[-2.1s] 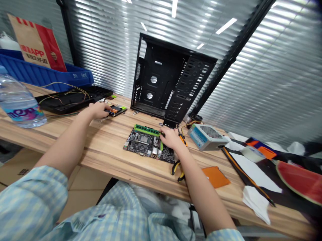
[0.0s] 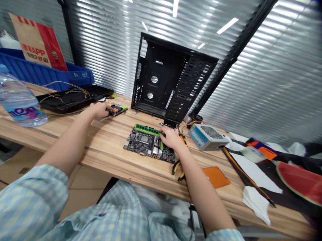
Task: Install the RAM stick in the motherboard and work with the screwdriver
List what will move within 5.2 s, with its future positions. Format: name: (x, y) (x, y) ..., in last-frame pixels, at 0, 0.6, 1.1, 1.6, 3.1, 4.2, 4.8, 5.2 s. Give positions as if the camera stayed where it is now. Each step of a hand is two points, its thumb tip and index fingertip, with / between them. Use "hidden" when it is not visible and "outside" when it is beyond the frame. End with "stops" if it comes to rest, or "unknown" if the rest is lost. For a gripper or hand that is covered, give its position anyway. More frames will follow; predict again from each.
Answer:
small orange and black screwdriver: (112, 112) (111, 109) hidden hidden (107, 107) stops

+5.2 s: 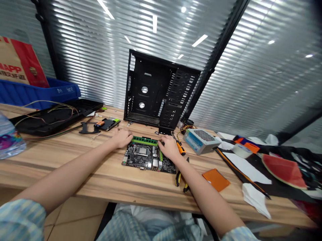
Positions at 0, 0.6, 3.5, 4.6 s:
left hand: (132, 135)/(130, 140) (132, 135)/(130, 139) (152, 141)/(156, 130) (133, 137)/(135, 135)

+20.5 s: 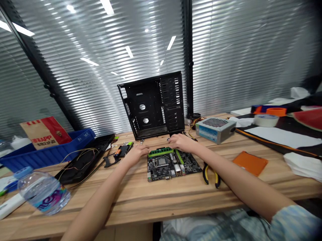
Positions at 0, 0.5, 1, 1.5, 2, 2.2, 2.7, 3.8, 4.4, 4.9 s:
right hand: (173, 147)/(171, 149) (173, 146)/(170, 148) (171, 147)/(170, 148) (171, 147)/(170, 148) (172, 147)/(171, 148) (177, 143)/(170, 143) (176, 147)/(176, 145) stops

